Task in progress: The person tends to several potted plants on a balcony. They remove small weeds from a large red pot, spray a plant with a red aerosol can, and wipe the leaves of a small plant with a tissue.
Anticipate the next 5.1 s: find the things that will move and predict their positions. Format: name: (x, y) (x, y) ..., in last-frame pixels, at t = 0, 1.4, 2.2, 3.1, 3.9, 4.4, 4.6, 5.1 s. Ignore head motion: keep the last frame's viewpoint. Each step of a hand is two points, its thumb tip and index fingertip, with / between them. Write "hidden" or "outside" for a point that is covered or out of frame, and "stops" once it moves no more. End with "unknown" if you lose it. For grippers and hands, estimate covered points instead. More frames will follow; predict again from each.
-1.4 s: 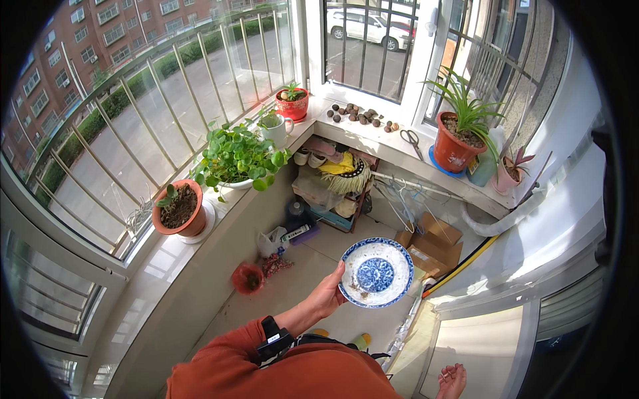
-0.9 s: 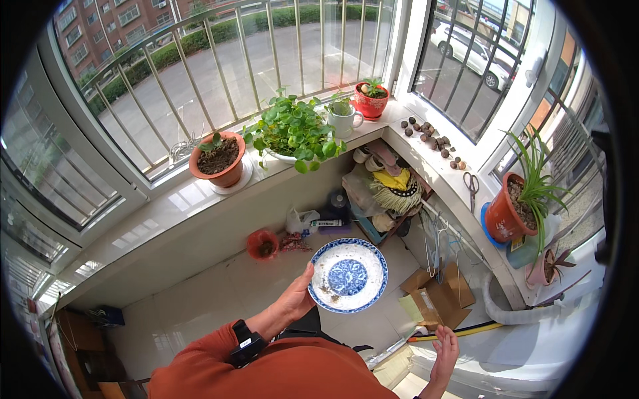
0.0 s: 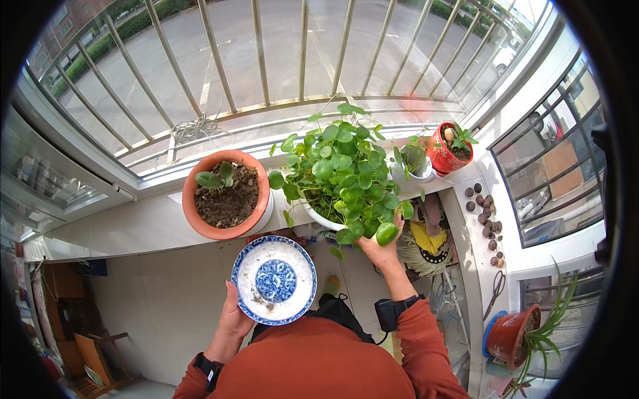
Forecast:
blue and white patterned plate: (275, 280) (268, 282) (266, 281) (266, 284) (274, 283) (272, 290) (277, 291) (287, 294)
round-leaved green plant: (342, 175) (340, 158) (384, 137) (341, 171) (344, 179) stops
left hand: (226, 281)/(255, 268) (226, 300)/(247, 281) (227, 301)/(248, 284) (225, 296)/(246, 280) (231, 289)/(255, 277) (229, 296)/(252, 283) (233, 296)/(256, 284) (241, 292)/(265, 282)
right hand: (347, 235)/(386, 201) (363, 160)/(372, 146) (414, 137)/(414, 131) (360, 189)/(366, 179) (385, 216)/(425, 178) (353, 239)/(360, 221) (361, 246)/(366, 232) (397, 259)/(403, 248)

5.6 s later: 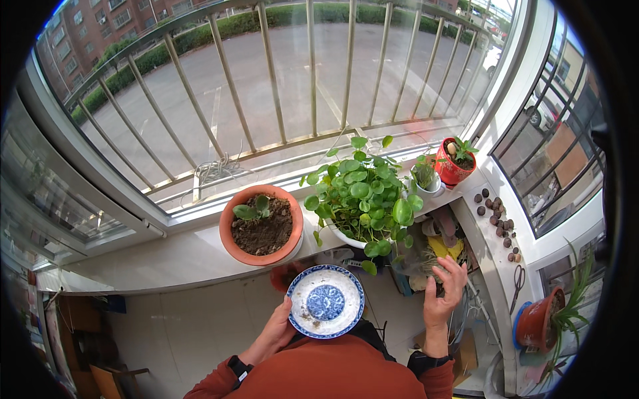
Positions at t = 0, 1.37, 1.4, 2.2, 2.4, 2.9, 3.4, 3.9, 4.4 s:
blue and white patterned plate: (326, 301) outside outside hidden hidden hidden hidden hidden hidden
left hand: (287, 295)/(307, 292) outside outside unknown

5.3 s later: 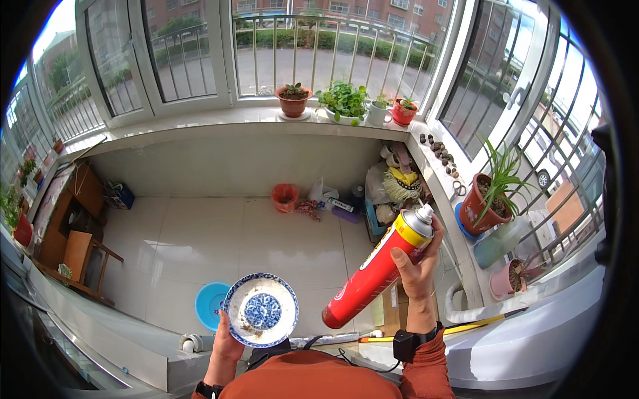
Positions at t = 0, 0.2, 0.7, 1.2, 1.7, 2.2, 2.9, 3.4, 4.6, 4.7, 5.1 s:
blue and white patterned plate: (261, 310) (261, 265) (260, 214) (282, 198) (286, 186) (275, 193) (278, 198) (274, 202) (230, 221) stops
red aerosol can: (377, 269) (385, 234) (405, 162) (395, 118) (388, 116) (423, 135) (419, 138) (401, 133) (348, 147) (352, 148) (347, 152)
left hand: (218, 310)/(241, 298) (220, 258)/(243, 256) (228, 208)/(245, 211) (254, 197)/(264, 198) (259, 184)/(269, 185) (250, 190)/(258, 191) (252, 197)/(260, 196) (248, 201)/(257, 201) (202, 226)/(214, 223) (201, 227)/(213, 223) unknown
right hand: (393, 253)/(427, 212) (384, 206)/(423, 176) (403, 120)/(414, 102) (386, 87)/(394, 73) (376, 87)/(382, 74) (424, 98)/(434, 89) (416, 102)/(425, 94) (396, 100)/(404, 89) (335, 111)/(342, 96) (340, 111)/(348, 98) (334, 119)/(340, 105)

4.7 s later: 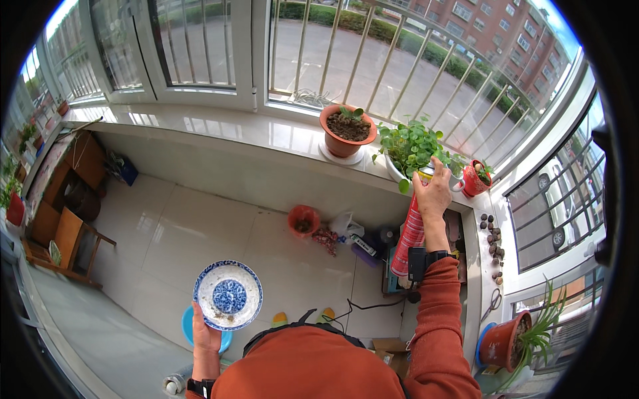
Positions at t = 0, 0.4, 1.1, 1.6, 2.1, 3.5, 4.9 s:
blue and white patterned plate: (228, 295) (228, 294) (229, 292) (221, 299) (222, 298) (239, 295) (263, 287)
red aerosol can: (411, 223) (404, 229) (451, 212) (451, 228) (377, 212) (423, 277) (414, 300)
right hand: (417, 174)/(434, 158) (405, 185)/(422, 167) (474, 164)/(494, 158) (481, 180)/(501, 176) (382, 154)/(407, 131) (448, 238)/(469, 233) (423, 272)/(448, 258)

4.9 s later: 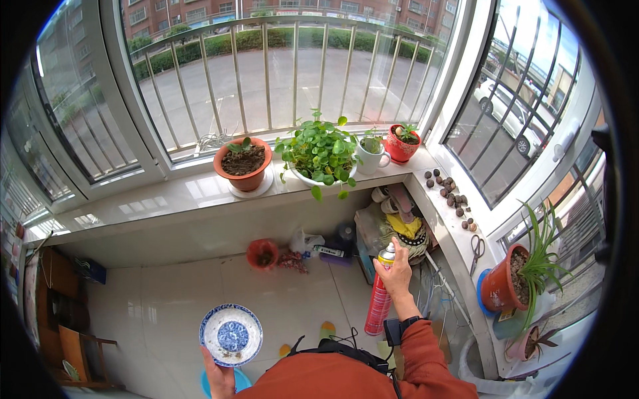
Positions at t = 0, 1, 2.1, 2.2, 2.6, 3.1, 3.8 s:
blue and white patterned plate: (232, 335) (255, 324) (212, 367) (213, 388) outside outside outside
red aerosol can: (380, 291) (412, 236) (313, 301) (301, 305) (282, 334) (304, 271) (321, 219)
left hand: (200, 347)/(212, 334) (221, 337)/(232, 322) (192, 388)/(199, 372) outside/(202, 394) outside outside outside
right hand: (378, 261)/(397, 237) (419, 199)/(439, 182) (300, 285)/(306, 251) (285, 292)/(285, 259) (262, 331)/(244, 304) (288, 239)/(297, 205) (302, 161)/(318, 129)

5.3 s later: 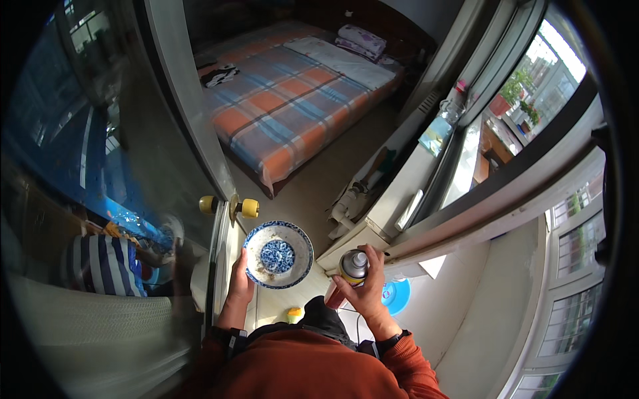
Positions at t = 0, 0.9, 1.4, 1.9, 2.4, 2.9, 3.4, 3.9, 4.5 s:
blue and white patterned plate: (278, 254) (280, 167) (306, 140) (314, 123) (330, 128) (365, 165) (386, 207) (398, 192) (398, 192)
red aerosol can: (345, 277) (372, 159) (435, 138) (444, 134) stops
white roll of plastic bags: (409, 209) (409, 209) (409, 209) (409, 209) (409, 209) (408, 223) (378, 242) (365, 267) (362, 223)
left hand: (241, 250)/(257, 244) (246, 159)/(263, 161) (283, 123)/(296, 136) (297, 106)/(307, 121) (318, 110)/(326, 127) (358, 144)/(360, 159) (383, 187)/(377, 198) (372, 172)/(376, 170) (372, 214)/(373, 212)
right hand: (334, 278)/(366, 246) (373, 159)/(412, 139) (446, 133)/(482, 138) (456, 127)/(492, 132) (455, 139)/(496, 151) (396, 232)/(405, 235) (375, 247)/(380, 248) (364, 276)/(372, 262) (362, 226)/(369, 227)

